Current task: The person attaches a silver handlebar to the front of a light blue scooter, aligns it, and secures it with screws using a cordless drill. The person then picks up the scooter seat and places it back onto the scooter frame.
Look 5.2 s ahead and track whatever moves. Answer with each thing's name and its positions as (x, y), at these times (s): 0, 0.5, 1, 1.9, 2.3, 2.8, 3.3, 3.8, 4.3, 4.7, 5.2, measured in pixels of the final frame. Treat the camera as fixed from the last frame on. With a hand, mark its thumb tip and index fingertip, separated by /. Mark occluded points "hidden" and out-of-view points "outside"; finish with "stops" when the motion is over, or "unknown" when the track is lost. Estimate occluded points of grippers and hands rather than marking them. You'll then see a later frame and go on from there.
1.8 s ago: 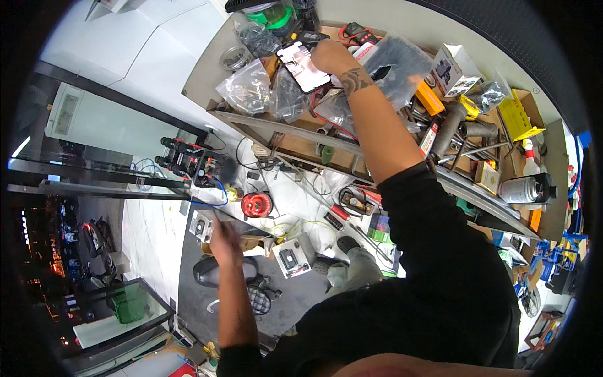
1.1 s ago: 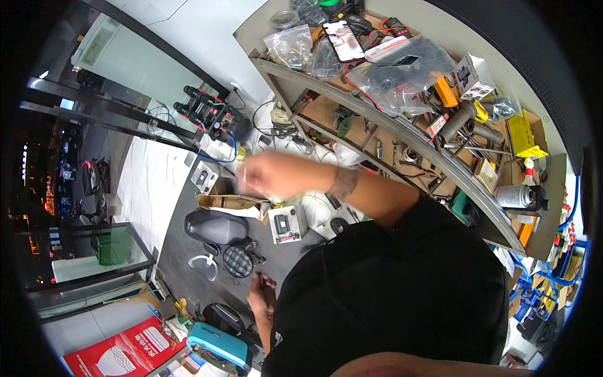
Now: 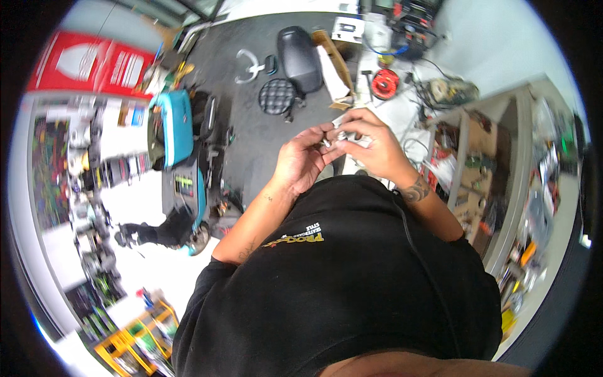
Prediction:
silver grab rail with black backrest pad: (256, 67) (256, 67) (256, 67) (256, 67) (256, 67) (252, 68) (237, 56) (165, 38) (157, 86) (153, 90) (153, 90)
silver flange bolt: (339, 136) (291, 88) hidden hidden hidden hidden hidden hidden hidden hidden hidden
silver flange bolt: (326, 143) (234, 167) hidden hidden hidden (203, 127) hidden hidden hidden (170, 102) (168, 104)
left hand: (317, 133)/(331, 129) (229, 157)/(233, 152) (224, 172)/(226, 178) (244, 154)/(249, 154) (216, 132)/(218, 137) (212, 120)/(213, 124) (213, 97)/(213, 101) (186, 73)/(186, 77) (169, 94)/(175, 92) (160, 105)/(166, 96) (161, 106)/(163, 100)
right hand: (344, 144)/(341, 131) (293, 82)/(290, 84) (274, 104)/(295, 101) (225, 62)/(231, 62) (279, 68)/(293, 66) (273, 61)/(286, 66) (248, 44)/(253, 44) (172, 14)/(174, 12) (136, 71)/(138, 68) (126, 89)/(124, 86) (120, 92)/(123, 83)

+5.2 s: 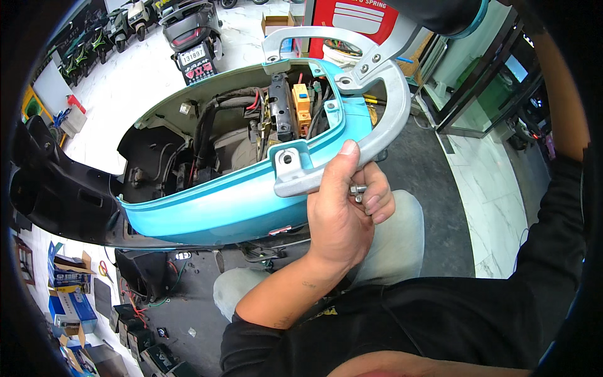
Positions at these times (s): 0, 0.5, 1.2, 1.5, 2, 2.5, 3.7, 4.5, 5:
silver grab rail with black backrest pad: (391, 77) (393, 78) (413, 85) (419, 82) (409, 92) (409, 92) (408, 97) (432, 116) (455, 73)
left hand: (344, 145)/(375, 153) (351, 141)/(378, 156) (375, 133)/(377, 176) (378, 133)/(380, 181) (375, 138)/(383, 178) (375, 132)/(387, 181) (368, 133)/(386, 182) (368, 131)/(414, 169) (373, 124)/(425, 163)

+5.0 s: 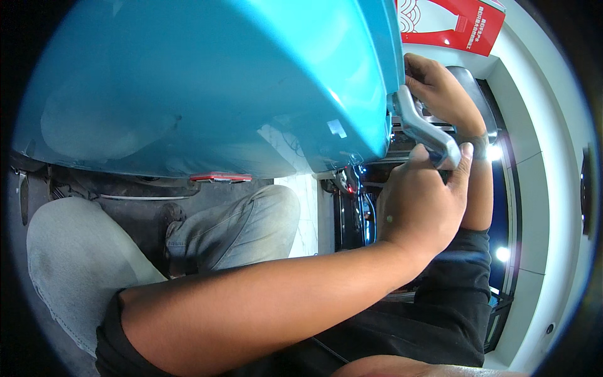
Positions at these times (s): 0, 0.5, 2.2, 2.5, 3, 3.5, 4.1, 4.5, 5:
silver grab rail with black backrest pad: (435, 139) (429, 140) (432, 137) (425, 137) (468, 143) (457, 149) stops
left hand: (468, 151)/(445, 186) (462, 151)/(443, 181) (465, 146)/(451, 176) (469, 139)/(446, 170) (441, 105)/(418, 193) (440, 100)/(423, 199) (454, 101)/(431, 178) (451, 97)/(432, 196) (449, 97)/(431, 194)
right hand: (399, 78)/(398, 74) (400, 79)/(401, 78) (408, 96)/(403, 84) (401, 95)/(392, 82) (407, 66)/(403, 52) (380, 69)/(383, 72) (385, 72)/(381, 73) (386, 79)/(380, 73) (375, 66)/(376, 73)

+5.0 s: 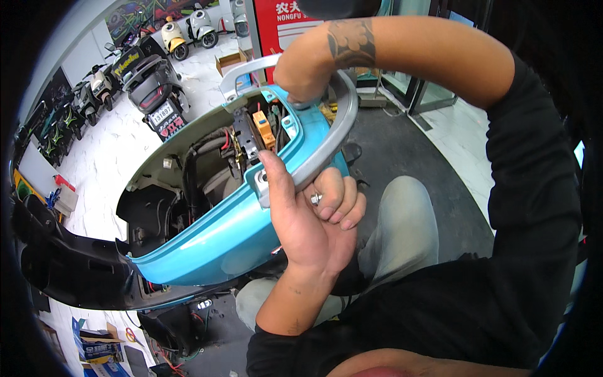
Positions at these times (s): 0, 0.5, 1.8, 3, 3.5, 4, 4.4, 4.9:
silver grab rail with black backrest pad: (345, 99) (343, 100) (343, 98) (307, 152) (318, 138) (311, 143) (332, 143) (340, 86)
left hand: (252, 159)/(312, 210) (259, 156)/(314, 210) (260, 155)/(319, 206) (291, 125)/(361, 134) (301, 121)/(361, 100) (295, 122)/(368, 114) (280, 144)/(339, 198) (256, 165)/(344, 144)
right hand: (294, 97)/(309, 84) (305, 96)/(313, 87) (297, 95)/(310, 83) (313, 81)/(307, 73) (311, 80)/(302, 78) unknown

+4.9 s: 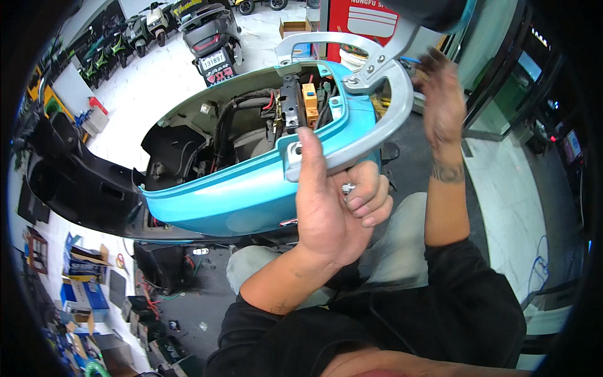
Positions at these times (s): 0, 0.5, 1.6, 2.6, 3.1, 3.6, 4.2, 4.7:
silver grab rail with black backrest pad: (399, 82) (395, 84) (411, 76) (406, 81) (399, 86) (394, 93) (390, 96) (387, 93)
silver flange bolt: (348, 188) (302, 291) (287, 254) (269, 262) (294, 154) (289, 154) (285, 154) (280, 156)
silver flange bolt: hidden hidden (270, 260) (247, 265) hidden hidden hidden hidden
left hand: (292, 133)/(386, 140) (297, 279)/(300, 261) (280, 256)/(287, 248) (259, 266)/(263, 256) (286, 144)/(279, 147) (293, 152)/(276, 155) (285, 159)/(273, 150) (280, 161)/(273, 149)
right hand: (455, 71)/(436, 54) (408, 54)/(401, 26) (406, 59)/(401, 32) (402, 60)/(398, 27) (400, 66)/(396, 27) (395, 62)/(396, 29) (394, 63)/(399, 21) (392, 61)/(398, 21)

